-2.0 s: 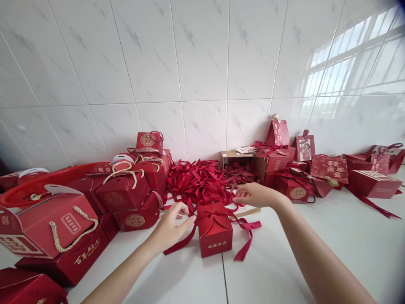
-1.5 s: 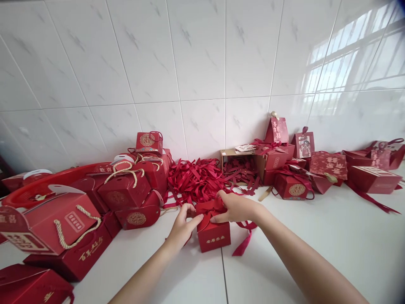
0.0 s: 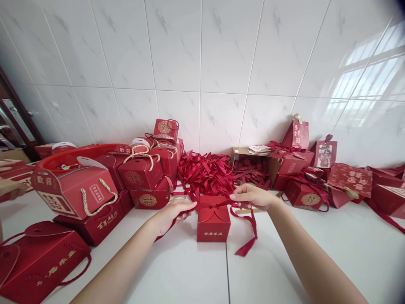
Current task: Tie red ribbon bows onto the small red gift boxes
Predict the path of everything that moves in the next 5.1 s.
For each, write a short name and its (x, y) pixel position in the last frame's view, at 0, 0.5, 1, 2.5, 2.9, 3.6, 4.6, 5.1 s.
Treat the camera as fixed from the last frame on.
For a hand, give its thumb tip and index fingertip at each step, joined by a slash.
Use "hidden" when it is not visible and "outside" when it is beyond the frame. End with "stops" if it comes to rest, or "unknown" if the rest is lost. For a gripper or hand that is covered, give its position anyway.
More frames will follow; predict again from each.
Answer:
red ribbon threaded through the gift box: (213, 206) (215, 199) (225, 181) (219, 202) (212, 200) (218, 201) (217, 203) (211, 202)
left hand: (199, 202)/(188, 211) (189, 166)/(199, 174) (198, 147)/(216, 149) (222, 199)/(219, 207) (213, 198)/(198, 201) (218, 198)/(210, 205) (219, 201)/(210, 206) (206, 199)/(197, 202)
right hand: (231, 198)/(245, 204) (245, 168)/(233, 174) (263, 163)/(240, 156) (216, 217)/(217, 209) (216, 216)/(214, 206) (214, 216)/(216, 209) (214, 216)/(217, 210) (216, 214)/(219, 206)

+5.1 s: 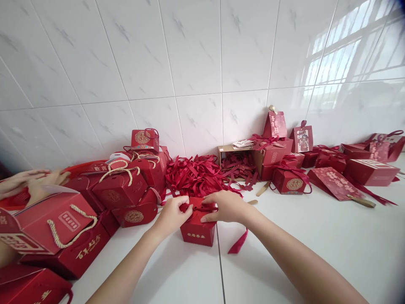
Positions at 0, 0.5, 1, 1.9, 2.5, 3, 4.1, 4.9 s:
small red gift box: (199, 226) (202, 227) (202, 235) (200, 238) (200, 237) (201, 239) (201, 239) (202, 244)
red ribbon threaded through the gift box: (197, 209) (199, 212) (200, 219) (203, 210) (200, 214) (198, 206) (200, 214) (198, 211)
left hand: (192, 206)/(182, 211) (190, 211)/(180, 217) (191, 215)/(183, 222) (203, 217)/(202, 212) (198, 208)/(199, 208) (191, 202)/(189, 195) (193, 212)/(183, 217) (207, 196)/(204, 207)
right hand: (202, 220)/(206, 211) (209, 204)/(220, 208) (214, 223)/(226, 221) (209, 196)/(213, 201) (222, 226)/(223, 228) (201, 206)/(206, 207) (205, 212)/(211, 215) (204, 220)/(203, 226)

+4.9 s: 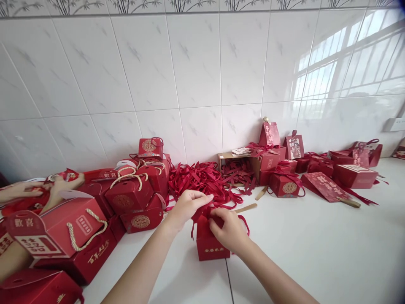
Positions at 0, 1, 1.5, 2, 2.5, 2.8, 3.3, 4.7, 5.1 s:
small red gift box: (211, 241) (212, 241) (212, 241) (211, 243) (211, 243) (214, 247) (214, 249) (211, 253) (210, 254)
red ribbon threaded through the gift box: (206, 211) (210, 214) (212, 215) (211, 216) (212, 216) (214, 226) (213, 231) (210, 238) (210, 238)
left hand: (215, 197)/(213, 207) (211, 214)/(213, 214) (211, 218)/(212, 217) (210, 215)/(211, 214) (212, 221)/(212, 221) (209, 224)/(211, 226) (207, 227)/(210, 231) (203, 225)/(206, 227) (203, 232)/(203, 230)
right hand: (211, 220)/(211, 226) (212, 211)/(213, 224) (215, 213)/(216, 214) (212, 217)/(211, 223) (215, 211)/(210, 225) (221, 220)/(220, 219) (221, 228)/(217, 227) (216, 245)/(204, 254) (219, 240)/(202, 247)

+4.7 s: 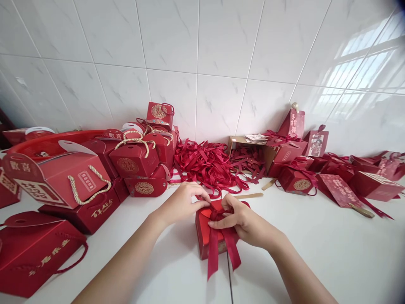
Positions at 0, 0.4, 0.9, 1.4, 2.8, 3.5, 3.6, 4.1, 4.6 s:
small red gift box: (215, 232) (215, 233) (215, 233) (215, 234) (219, 236) (220, 239) (219, 237) (220, 239) (213, 224)
red ribbon threaded through the gift box: (216, 217) (215, 217) (215, 217) (217, 216) (223, 216) (224, 217) (224, 216) (226, 216) (220, 205)
left hand: (210, 203)/(212, 206) (209, 210)/(209, 209) (209, 216)/(209, 213) (219, 208)/(210, 212) (224, 212)/(208, 213) (224, 212)/(217, 211) (224, 214)/(216, 212) (224, 216)/(212, 217) (217, 204)/(208, 205)
right hand: (221, 225)/(208, 231) (224, 221)/(207, 225) (225, 219)/(207, 225) (225, 219)/(207, 226) (233, 205)/(245, 203) (231, 209)/(239, 218) (231, 209)/(242, 220) (233, 198)/(244, 212) (228, 209)/(240, 226)

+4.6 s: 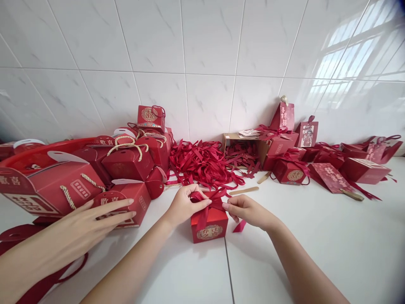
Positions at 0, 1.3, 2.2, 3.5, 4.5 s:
small red gift box: (209, 220) (205, 223) (212, 229) (213, 234) hidden
red ribbon threaded through the gift box: (215, 202) (212, 200) (216, 210) (219, 212) hidden
left hand: (212, 201)/(203, 203) (211, 199)/(199, 201) (216, 207)/(208, 207) (216, 212)/(206, 210) (201, 189)/(205, 185)
right hand: (222, 205)/(235, 220) (207, 224)/(204, 234) (228, 207)/(223, 202) (231, 202)/(239, 210) unknown

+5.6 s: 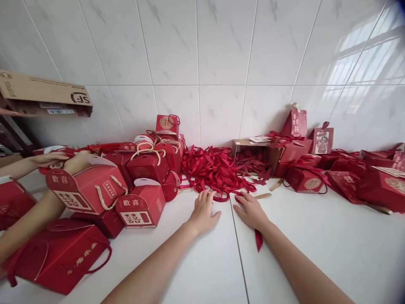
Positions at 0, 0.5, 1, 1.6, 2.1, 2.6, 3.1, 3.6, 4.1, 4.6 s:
loose red ribbon: (258, 237) (258, 237) (260, 222) (256, 213) (256, 213) (256, 213) (256, 213) (256, 213) (259, 202) (222, 202)
left hand: (219, 211)/(218, 192) (216, 207)/(215, 192) (213, 205)/(212, 205) (217, 209)/(216, 202) (217, 209)/(216, 202) (215, 205)/(214, 199) (214, 201)/(212, 196) (215, 203)/(213, 198) (218, 208)/(219, 211) (216, 203)/(211, 212)
right hand: (236, 205)/(235, 195) (245, 195)/(242, 196) (264, 200)/(259, 201) (253, 218)/(252, 208) (251, 221)/(252, 210) (249, 214)/(249, 206) (248, 215)/(249, 204) unknown

